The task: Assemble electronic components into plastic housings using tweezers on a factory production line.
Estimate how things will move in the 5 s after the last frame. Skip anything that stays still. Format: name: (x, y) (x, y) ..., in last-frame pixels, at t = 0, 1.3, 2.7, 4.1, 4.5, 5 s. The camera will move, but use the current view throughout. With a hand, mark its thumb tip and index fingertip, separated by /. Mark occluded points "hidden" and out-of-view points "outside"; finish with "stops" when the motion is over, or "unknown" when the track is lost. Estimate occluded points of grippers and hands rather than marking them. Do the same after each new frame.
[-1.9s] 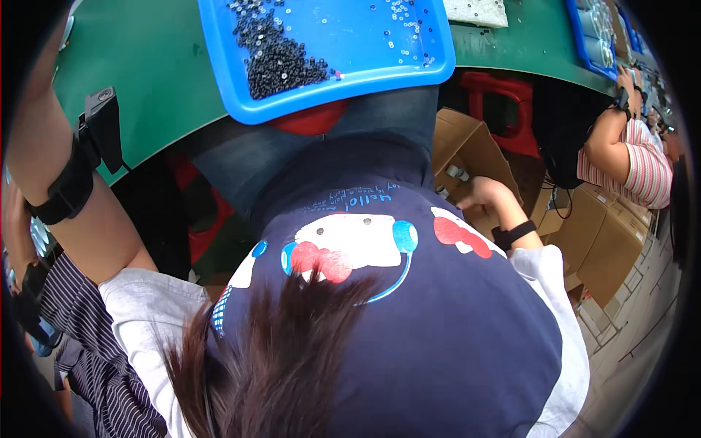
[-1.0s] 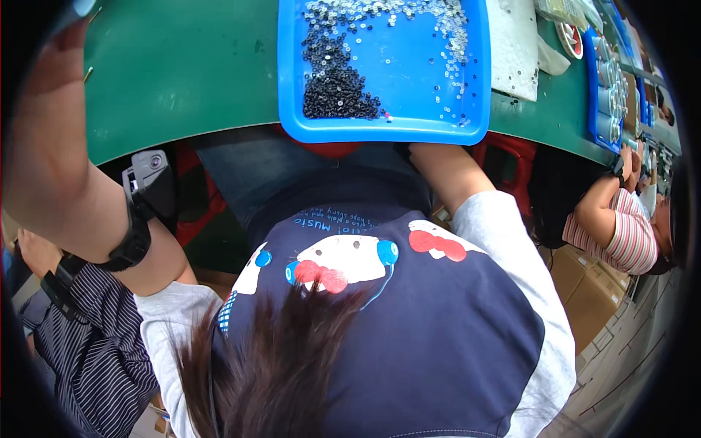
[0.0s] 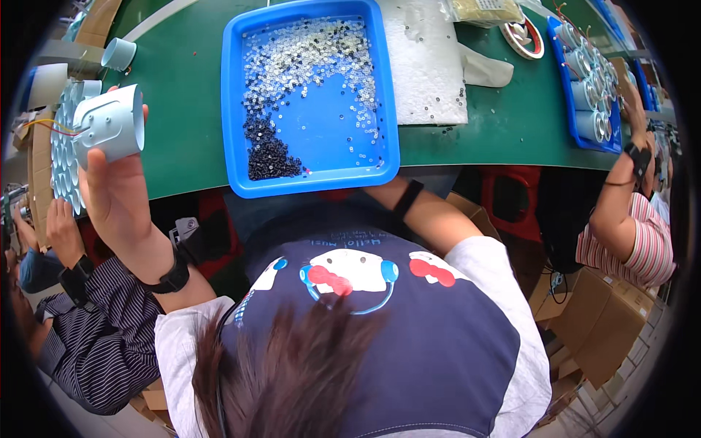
metal tweezers: hidden (321, 360) (428, 69) (299, 233) (385, 302) (305, 288)
light blue wired plastic housing: (109, 126) (202, 229) (206, 187) (232, 208) (208, 197) (204, 206)
left hand: (87, 157)/(99, 104) (265, 239)/(152, 194) (288, 210)/(145, 140) (280, 234)/(216, 141) (272, 235)/(170, 129) (274, 239)/(156, 149)
right hand: (317, 144)/(313, 133) outside unknown

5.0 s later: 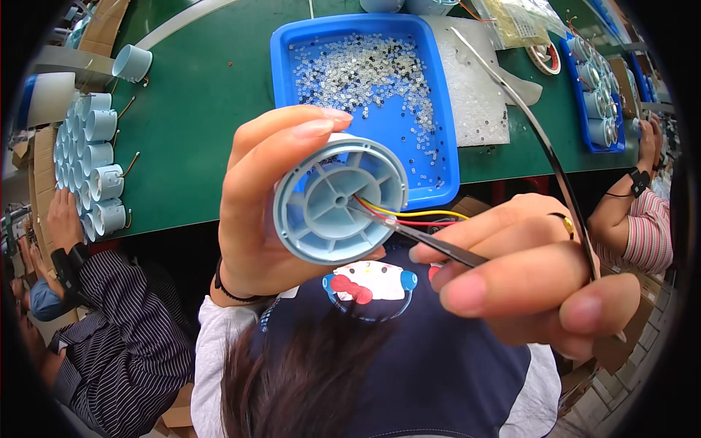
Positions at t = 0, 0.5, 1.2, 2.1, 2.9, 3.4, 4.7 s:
metal tweezers: (526, 230) (523, 186) (510, 101) (547, 224) (562, 119) (590, 130) (525, 152)
light blue wired plastic housing: (340, 199) (347, 177) (327, 175) (367, 206) (378, 207) (371, 229) (363, 203)
left hand: (389, 237)/(325, 120) (380, 182)/(314, 116) (391, 215)/(281, 108) (408, 242)/(359, 116) (410, 267)/(394, 133) (420, 260)/(381, 153) (412, 221)/(363, 137)
right hand: (602, 327)/(595, 282) (571, 242)/(513, 170) (574, 97)/(541, 50) (569, 280)/(453, 271) (573, 145)/(496, 90) unknown

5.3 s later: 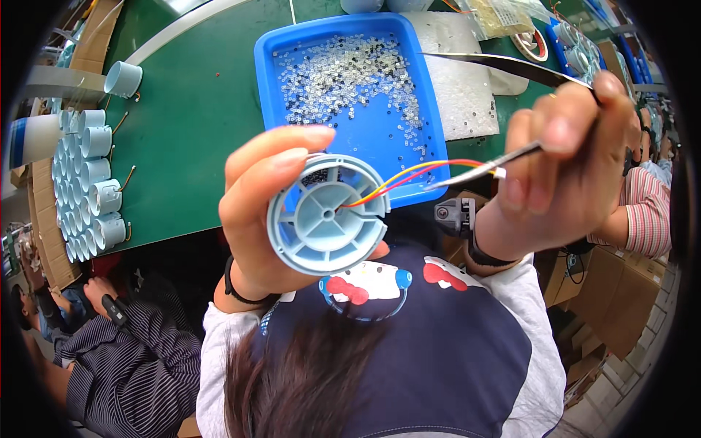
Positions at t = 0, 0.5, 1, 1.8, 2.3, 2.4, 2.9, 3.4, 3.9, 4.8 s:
metal tweezers: (531, 109) (562, 227) (511, 226) (473, 217) (616, 184) (595, 176) (582, 177) (563, 132) (524, 162) (522, 161)
light blue wired plastic housing: (328, 214) (336, 237) (356, 230) (357, 214) (300, 180) (324, 209) (337, 208) (224, 174) (172, 184) (125, 145)
left hand: (397, 253)/(298, 153) (400, 273)/(305, 168) (393, 236)/(345, 175) (376, 224)/(355, 147) (353, 235)/(311, 143) (357, 234)/(300, 135) (392, 249)/(316, 131) (272, 215)/(183, 133) (176, 197)/(148, 165) (123, 147)/(110, 123)
right hand: (621, 111)/(596, 73) (628, 329)/(632, 319) (544, 341)/(581, 323) (415, 268)/(474, 277) (598, 257)/(622, 231) (610, 261)/(625, 230) (604, 251)/(618, 224) (570, 152)/(572, 127) (515, 186)/(527, 156) (510, 171)/(520, 142)

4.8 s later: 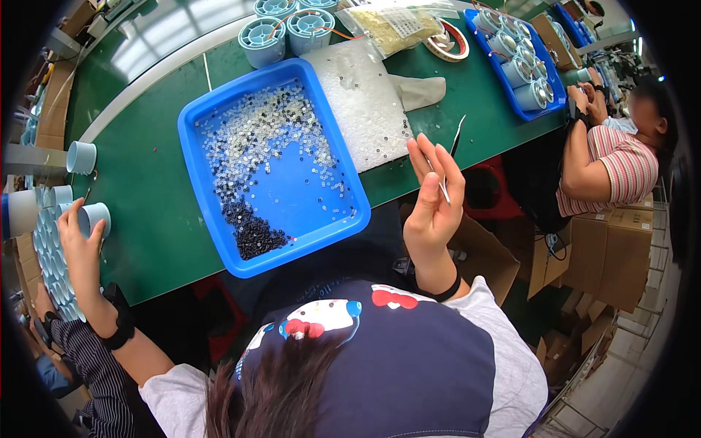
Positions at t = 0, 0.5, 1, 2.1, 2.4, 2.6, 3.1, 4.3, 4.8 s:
metal tweezers: (447, 166) (467, 173) (475, 192) (446, 237) (322, 297) (307, 303) (302, 244) (350, 271) (313, 279)
light blue wired plastic housing: (263, 42) (263, 42) (263, 43) (229, 252) (239, 276) (244, 281) (248, 258) (256, 281) (264, 265)
left hand: (92, 222)/(78, 199) (93, 211)/(73, 187) (263, 64)/(242, 29) (275, 263)/(194, 191) (301, 284)/(184, 237) (308, 295)/(191, 241) (287, 258)/(221, 224) (314, 285)/(217, 235) (291, 245)/(231, 226)
right hand: (435, 181)/(441, 149) (482, 202)/(477, 164) (512, 225)/(499, 181) (527, 299)/(538, 233) (393, 376)/(339, 350) (359, 364)/(310, 336) (294, 256)/(274, 205) (444, 345)/(406, 284) (313, 328)/(285, 263)

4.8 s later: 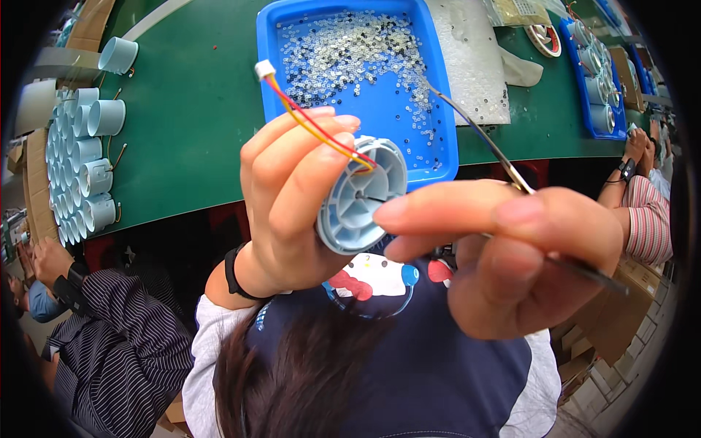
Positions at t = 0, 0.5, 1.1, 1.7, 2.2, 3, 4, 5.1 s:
metal tweezers: (515, 219) (504, 231) (512, 245) (561, 199) (504, 250) (481, 262) (507, 158) (542, 152)
light blue wired plastic housing: (359, 195) (356, 187) (383, 210) (337, 210) (326, 218) (335, 185) (167, 156) (143, 84)
left hand: (378, 181)/(343, 132) (374, 173)/(347, 114) (376, 196)/(379, 146) (392, 246)/(306, 137) (396, 227)/(302, 156) (376, 178)/(285, 146) (204, 144)/(133, 133) (196, 29)/outside
right hand: (479, 286)/(480, 190) (439, 224)/(486, 177) (477, 257)/(530, 226) (586, 246)/(607, 205) (528, 345)/(555, 302) (442, 311)/(519, 315) (504, 152)/(514, 139) (556, 174)/(558, 155)

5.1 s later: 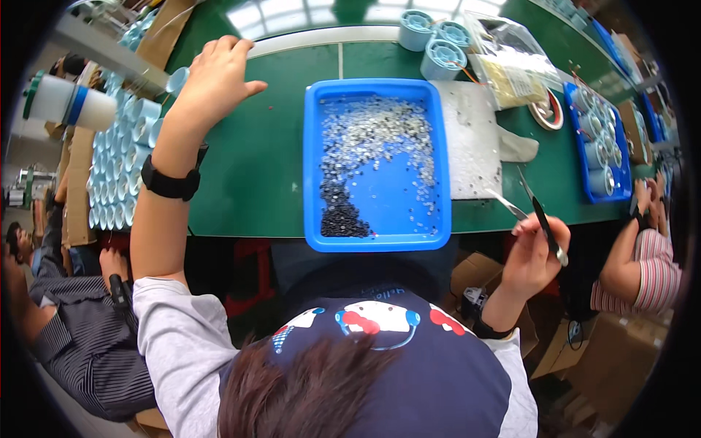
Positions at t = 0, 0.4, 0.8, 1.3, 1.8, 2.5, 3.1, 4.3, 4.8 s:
metal tweezers: (535, 216) (534, 220) (542, 229) (538, 236) (436, 258) (403, 220) (493, 179) (458, 242) (450, 236)
light blue wired plastic housing: (209, 117) (206, 101) stops
light blue wired plastic housing: (442, 61) (445, 62) (440, 37) (327, 221) (321, 248) (346, 225) (353, 259) (362, 220) (369, 215)
left hand: (259, 83)/(248, 44) (449, 86)/(435, 42) (463, 62)/(428, 11) (370, 251)/(311, 154) (363, 264)/(304, 184) (363, 240)/(328, 184) (375, 294)/(360, 216) (385, 236)/(344, 183) (382, 224)/(354, 170)
right hand: (547, 234)/(549, 216) (549, 236)/(540, 218) (564, 244)/(548, 224) (567, 312)/(576, 226) (444, 363)/(409, 267) (385, 255)/(390, 216) (535, 187)/(481, 179) (399, 245)/(408, 220) (379, 235)/(397, 219)

